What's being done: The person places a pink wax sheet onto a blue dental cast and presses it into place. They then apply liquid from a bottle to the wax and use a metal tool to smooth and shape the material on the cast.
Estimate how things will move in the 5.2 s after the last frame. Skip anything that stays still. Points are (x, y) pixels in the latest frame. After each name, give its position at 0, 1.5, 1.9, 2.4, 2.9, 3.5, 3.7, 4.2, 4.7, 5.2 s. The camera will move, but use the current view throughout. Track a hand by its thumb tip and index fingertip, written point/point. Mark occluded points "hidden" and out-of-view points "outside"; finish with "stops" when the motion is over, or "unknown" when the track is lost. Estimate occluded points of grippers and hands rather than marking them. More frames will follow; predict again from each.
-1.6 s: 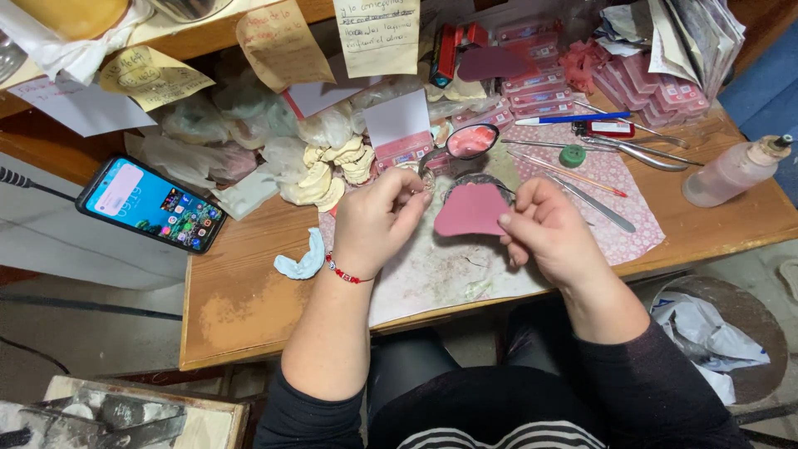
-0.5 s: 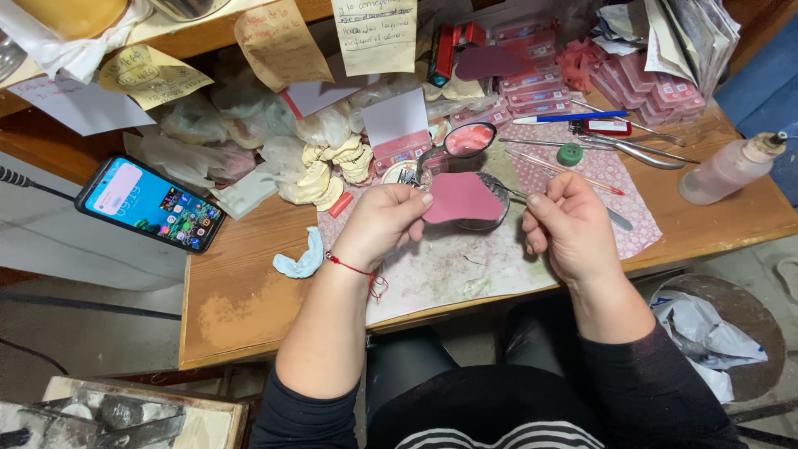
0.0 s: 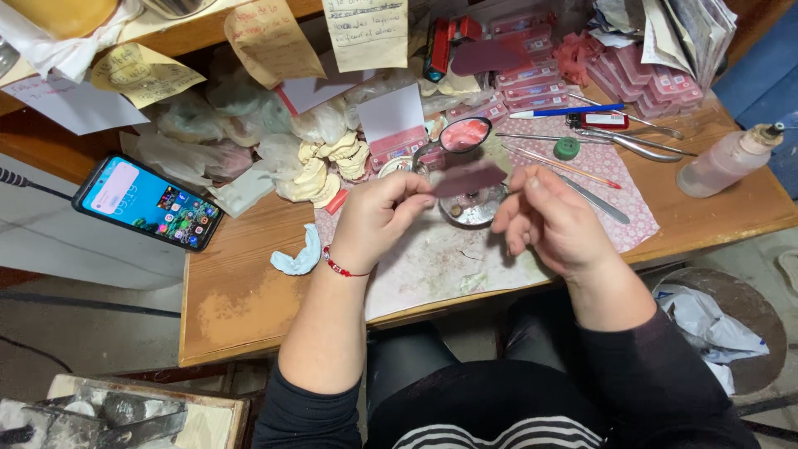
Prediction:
pink wax sheet: (468, 182) (493, 185) (462, 177) (489, 199) (465, 177) (476, 195) (465, 191) (455, 187) (485, 189) (469, 178)
left hand: (429, 196)/(431, 190) (452, 198)/(460, 195) (421, 190)/(426, 188) (450, 213)/(449, 212) (425, 187)/(421, 191) (440, 200)/(444, 189) (431, 189)/(418, 167) (421, 183)/(409, 156) (446, 198)/(452, 193) (428, 190)/(433, 189)
right hand: (529, 181)/(515, 184) (532, 177)/(529, 171) (507, 184)/(504, 185) (541, 195)/(537, 202) (507, 181)/(515, 191) (521, 200)/(522, 187) (501, 176)/(517, 158) (493, 191)/(505, 160) (527, 180)/(521, 177) (519, 183)/(514, 181)

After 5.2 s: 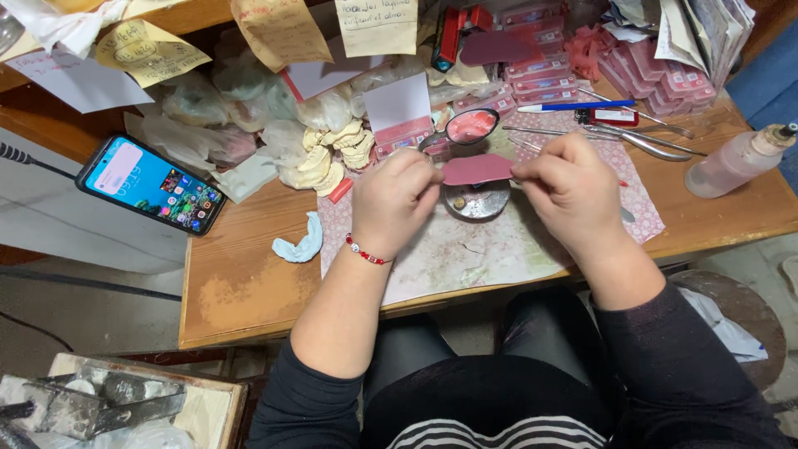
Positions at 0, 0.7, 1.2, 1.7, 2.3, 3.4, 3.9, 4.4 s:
pink wax sheet: (476, 168) (475, 185) (466, 180) (495, 174) (454, 176) (373, 221) stops
left hand: (434, 180)/(439, 179) (439, 179)/(428, 165) (433, 170)/(423, 153) (451, 183)/(457, 177) (408, 187)/(407, 187) (340, 235)/(339, 246) (342, 233)/(340, 247) (365, 247)/(366, 243)
right hand: (526, 176)/(522, 173) (510, 171)/(535, 152) (507, 185)/(520, 156) (530, 170)/(527, 165) (502, 172)/(496, 168) (420, 217)/(424, 225) (410, 224)/(412, 231) (400, 238)/(390, 236)

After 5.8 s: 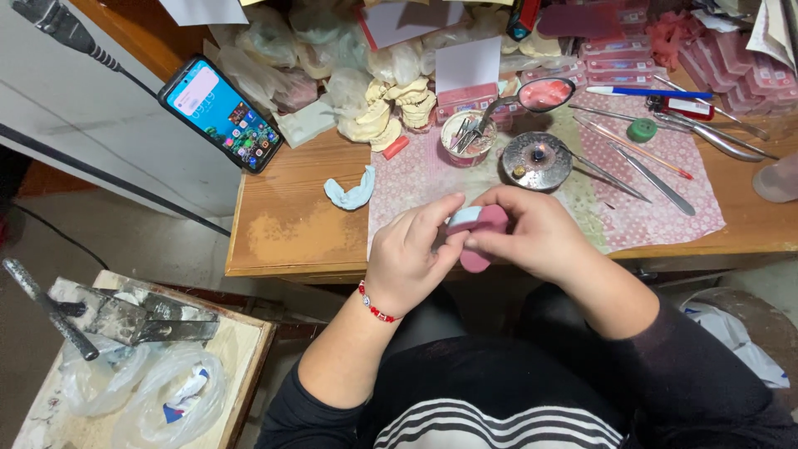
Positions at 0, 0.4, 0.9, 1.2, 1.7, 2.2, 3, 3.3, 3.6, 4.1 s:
pink wax sheet: (480, 237) (479, 245) (480, 248) (482, 249) (489, 234) (515, 228) (498, 223) (498, 213) (502, 217) (498, 220)
light blue dental cast: (465, 217) (471, 216) (479, 230) (484, 239) (494, 255) (495, 228) (473, 212) (476, 203) stops
translucent plastic bottle with nozzle: (778, 180) (778, 180) (778, 180) (778, 180) (778, 180) (778, 180) outside (611, 221) (555, 225) (556, 223)
left hand: (461, 230)/(461, 195) (464, 232)/(467, 200) (469, 237)/(453, 186) (480, 235)/(458, 194) (501, 266)/(500, 231) (457, 237)/(453, 184) (501, 222)/(503, 210) (494, 216)/(497, 201) (492, 226)/(493, 205) (487, 228)/(488, 207)
right hand: (470, 243)/(472, 215) (473, 235)/(478, 230) (503, 250)/(489, 232) (500, 251)/(492, 249) (500, 249)/(497, 230) (525, 248)/(523, 233) (766, 172)/outside (560, 244)/(607, 206) (523, 245)/(560, 199) (529, 240)/(561, 205)

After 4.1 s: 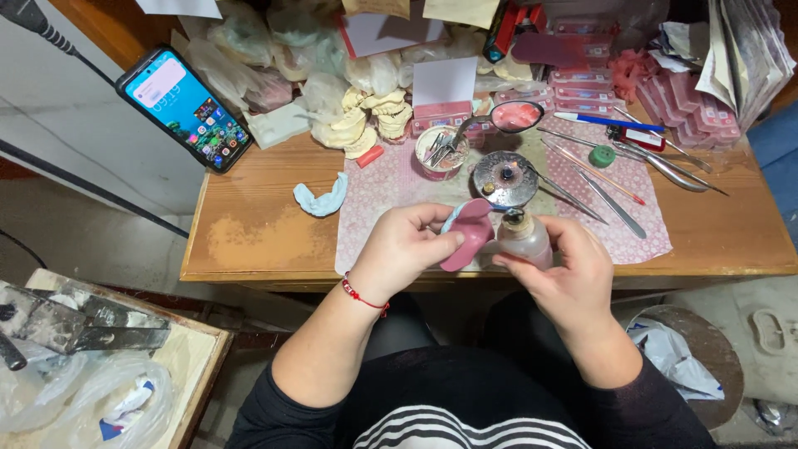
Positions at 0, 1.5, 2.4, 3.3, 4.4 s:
pink wax sheet: (468, 234) (458, 248) (470, 284) (491, 287) (484, 287)
light blue dental cast: (450, 221) (444, 230) hidden (480, 304) (478, 306)
translucent plastic bottle with nozzle: (522, 241) (703, 206) (733, 199) stops
left hand: (457, 242)/(458, 221) (443, 244)/(452, 232) (480, 260)/(492, 221) (491, 313)/(498, 281) (482, 310)/(484, 295)
right hand: (496, 255)/(528, 223) (666, 207)/(716, 188) (489, 297)/(483, 277) (485, 315)/(492, 287) (500, 298)/(486, 287)

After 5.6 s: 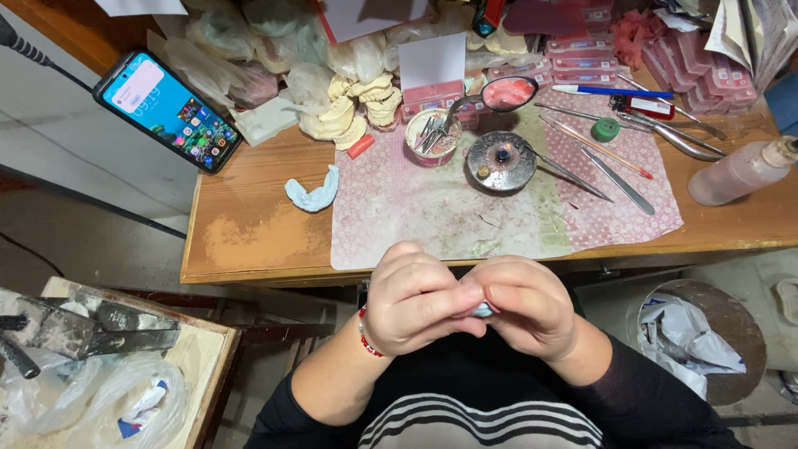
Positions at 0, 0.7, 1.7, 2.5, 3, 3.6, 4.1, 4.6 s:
pink wax sheet: (475, 292) (481, 297) (475, 253) (451, 210) (449, 215) (445, 216) (458, 221) (454, 240)
light blue dental cast: (480, 311) (474, 308) (477, 277) (463, 223) (463, 228) (463, 229) (470, 236) (468, 256)
translucent plastic bottle with nozzle: (738, 173) (738, 173) (751, 169) (510, 233) (513, 233) (510, 238) (534, 239) (756, 183)
left hand: (483, 325)/(481, 290) (477, 323)/(476, 295) (473, 259)/(469, 242) (453, 240)/(431, 207) (452, 243)/(429, 212) (450, 243)/(427, 215) (458, 253)/(433, 217) (460, 249)/(445, 211)
right hand: (480, 318)/(481, 294) (476, 312)/(483, 298) (720, 177)/(765, 166) (493, 255)/(533, 211) (498, 248)/(533, 209) (498, 251)/(530, 214) (512, 253)/(542, 219) (721, 189)/(781, 176)

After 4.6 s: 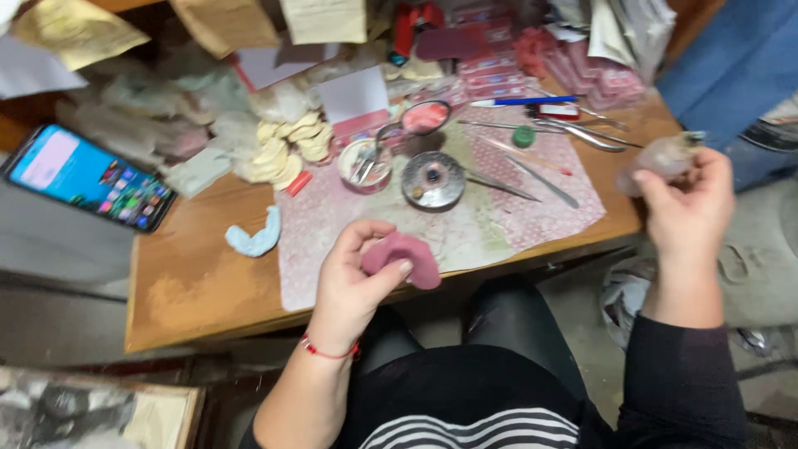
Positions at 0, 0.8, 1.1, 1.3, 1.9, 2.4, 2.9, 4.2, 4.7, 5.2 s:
pink wax sheet: (403, 257) (416, 292) (418, 298) (420, 319) (430, 315) (423, 313) (426, 316) (419, 270) (396, 245) (387, 241)
light blue dental cast: (417, 271) (415, 310) (408, 312) (416, 327) hidden hidden hidden hidden (388, 239) (379, 234)
translucent plastic bottle with nozzle: (661, 162) (647, 165) (647, 165) (647, 165) (647, 165) (647, 165) (647, 165) (647, 165) (525, 224) (438, 264)
left hand: (409, 265)/(390, 231) (408, 264)/(392, 218) (436, 341)/(430, 270) (441, 336)/(443, 294) (432, 332)/(430, 304) (423, 330)/(418, 310) (425, 331)/(418, 312) (424, 277)/(407, 263) (393, 259)/(383, 238) (383, 249)/(357, 237)
right hand: (639, 171)/(683, 152) (428, 300)/(420, 276) (432, 313)/(432, 281) (433, 326)/(443, 293) (440, 325)/(430, 305) (441, 326)/(438, 308) (446, 330)/(445, 316) (616, 198)/(634, 187) (502, 254)/(532, 209) (415, 295)/(439, 235)

